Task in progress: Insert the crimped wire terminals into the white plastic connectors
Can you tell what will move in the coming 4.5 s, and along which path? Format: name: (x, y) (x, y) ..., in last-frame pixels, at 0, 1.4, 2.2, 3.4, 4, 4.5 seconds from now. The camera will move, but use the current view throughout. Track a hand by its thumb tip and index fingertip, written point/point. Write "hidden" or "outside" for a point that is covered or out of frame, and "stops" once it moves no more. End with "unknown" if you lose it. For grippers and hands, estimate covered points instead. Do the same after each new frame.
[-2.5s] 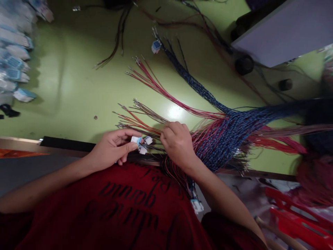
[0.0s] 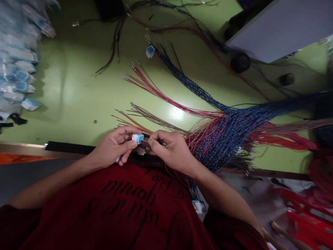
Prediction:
white and blue plastic connector: (138, 139) (138, 140) (138, 135) (142, 132) stops
white and blue plastic connector: (118, 160) hidden hidden (121, 153) (124, 154) hidden
brown crimped wire: hidden hidden (168, 120) (153, 133) stops
left hand: (141, 142)/(140, 136) (141, 145)/(141, 136) (139, 139)/(141, 132) (144, 132)/(144, 129) (145, 136)/(146, 131) (144, 136)/(147, 131)
right hand: (151, 141)/(151, 150) (145, 141)/(146, 146) (175, 121)/(170, 124) (157, 133)/(155, 139) stops

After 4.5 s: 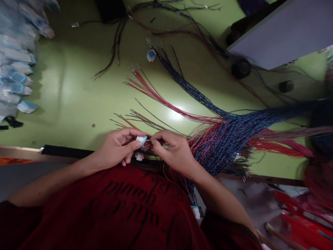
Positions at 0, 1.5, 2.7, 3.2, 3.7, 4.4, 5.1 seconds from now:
white and blue plastic connector: (142, 140) (151, 134) (147, 124) (150, 126) (147, 125) (147, 126) (147, 128)
brown crimped wire: (149, 141) (157, 136) hidden hidden hidden hidden hidden
red crimped wire: hidden hidden (177, 110) (150, 130) (159, 123) (154, 126) (154, 127)
left hand: (142, 143)/(145, 136) (153, 134)/(156, 131) (149, 126)/(151, 122) (152, 129)/(152, 124) (148, 124)/(150, 122) (148, 125)/(151, 123) (150, 128)/(152, 126)
right hand: (155, 140)/(151, 146) (160, 136)/(159, 142) (185, 110)/(179, 113) (162, 133)/(157, 134) (163, 124)/(160, 127) (160, 128)/(156, 130) (156, 127)/(153, 131)

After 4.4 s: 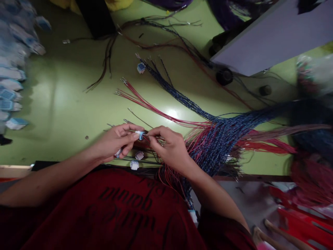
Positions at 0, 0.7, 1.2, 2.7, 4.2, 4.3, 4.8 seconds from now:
right hand: (152, 136)/(148, 138) (148, 136)/(145, 140) (161, 118)/(158, 122) (155, 131)/(152, 133) (159, 131)/(156, 135) (157, 132)/(155, 135) (154, 134)/(153, 135)

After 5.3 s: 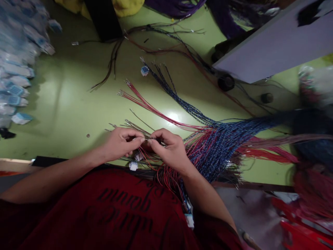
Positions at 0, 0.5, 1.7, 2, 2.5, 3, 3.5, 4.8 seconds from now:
left hand: (144, 140)/(145, 142) (140, 134)/(146, 130) (145, 138)/(146, 135) (144, 136)/(145, 133) (145, 136)/(146, 133) (144, 136)/(145, 134) (144, 136)/(147, 134) (146, 136)/(147, 131)

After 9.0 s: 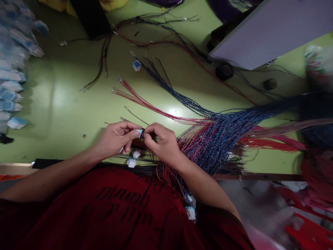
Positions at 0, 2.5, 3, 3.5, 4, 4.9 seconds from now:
white and blue plastic connector: (122, 149) (54, 186) (117, 160) (117, 165) (121, 162) (121, 166)
dark crimped wire: hidden (153, 181) (136, 166) (136, 166) (135, 166) (133, 170)
left hand: (140, 133)/(142, 130) (70, 147)/(69, 157) (117, 161)/(122, 152) (117, 171)/(123, 157) (120, 161)/(124, 153) (122, 171)/(122, 163)
right hand: (147, 133)/(146, 138) (154, 183)/(150, 187) (139, 165)/(137, 167) (140, 165)/(137, 168) (140, 166)/(137, 170) (139, 169)/(136, 174)

